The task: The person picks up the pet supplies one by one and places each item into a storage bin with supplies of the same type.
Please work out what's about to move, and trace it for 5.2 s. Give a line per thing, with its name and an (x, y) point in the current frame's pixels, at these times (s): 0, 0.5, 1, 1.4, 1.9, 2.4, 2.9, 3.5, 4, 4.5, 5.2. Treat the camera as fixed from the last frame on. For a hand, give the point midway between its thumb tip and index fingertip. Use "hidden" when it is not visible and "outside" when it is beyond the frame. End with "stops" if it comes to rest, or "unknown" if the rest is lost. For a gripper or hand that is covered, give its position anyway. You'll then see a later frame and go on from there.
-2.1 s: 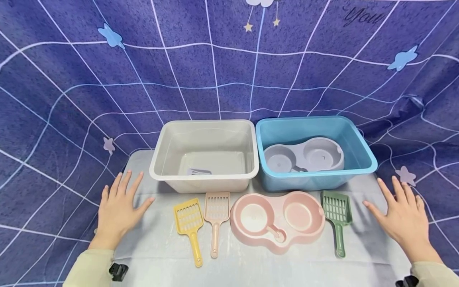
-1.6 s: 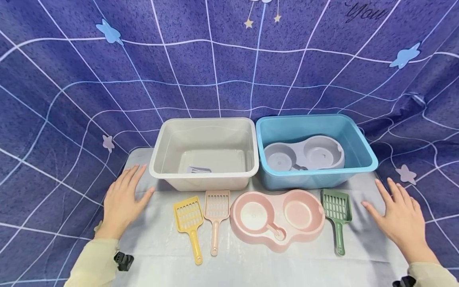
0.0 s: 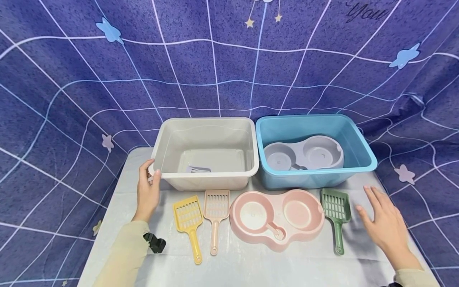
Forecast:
green litter scoop: (336, 210) (336, 210) (336, 210) (336, 210) (336, 210) (336, 210) (336, 210) (337, 211) (343, 212) (349, 211) (331, 211)
right hand: (358, 195) (354, 197) (352, 204) (350, 212) (346, 219) (343, 226) (337, 227) (336, 226) (345, 226) (352, 227) (335, 228)

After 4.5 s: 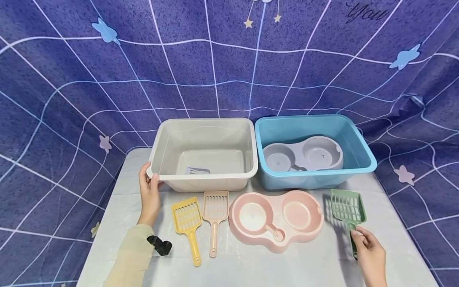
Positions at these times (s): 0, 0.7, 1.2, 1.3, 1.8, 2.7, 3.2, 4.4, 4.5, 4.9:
green litter scoop: (349, 212) (330, 212) (310, 212) (306, 211) (289, 213) (264, 218) (247, 220) (231, 189) (230, 186) (227, 178)
right hand: (351, 228) (335, 229) (315, 229) (312, 228) (296, 230) (274, 236) (259, 237) (241, 207) (240, 204) (236, 196)

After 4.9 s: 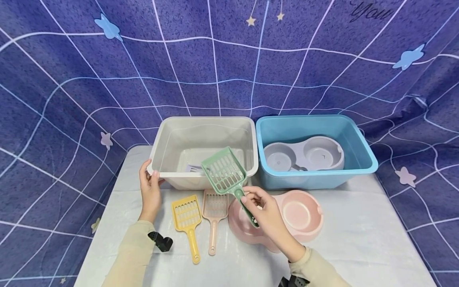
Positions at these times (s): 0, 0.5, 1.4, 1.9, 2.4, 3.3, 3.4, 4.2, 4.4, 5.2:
green litter scoop: (227, 176) (225, 166) (214, 151) (212, 145) (211, 144) (213, 146) (212, 146) (214, 163) stops
right hand: (236, 195) (231, 186) (220, 170) (219, 162) (218, 156) (217, 156) (216, 156) (218, 153) (219, 153) (226, 155)

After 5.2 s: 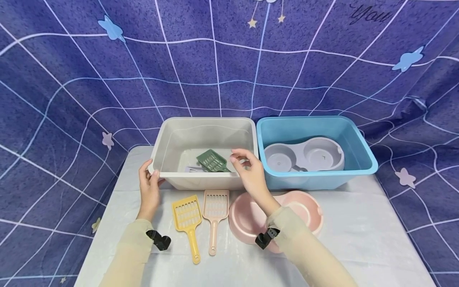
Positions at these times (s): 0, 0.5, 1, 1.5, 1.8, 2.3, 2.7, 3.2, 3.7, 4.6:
right hand: (227, 155) (228, 169) (226, 188) (224, 199) (223, 205) (218, 212) (215, 220) (215, 223) (215, 232) (211, 232)

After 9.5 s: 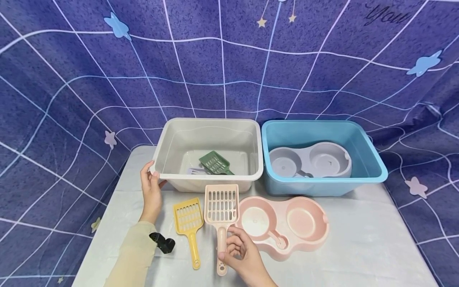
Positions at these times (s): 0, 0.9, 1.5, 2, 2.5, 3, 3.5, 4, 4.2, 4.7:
peach litter scoop: (222, 211) (221, 202) (222, 194) (221, 187) (220, 182) (221, 171) (229, 158) (232, 149) (231, 147) (232, 139)
right hand: (218, 241) (216, 232) (218, 224) (217, 217) (216, 210) (218, 197) (226, 182) (230, 171) (229, 167) (231, 158)

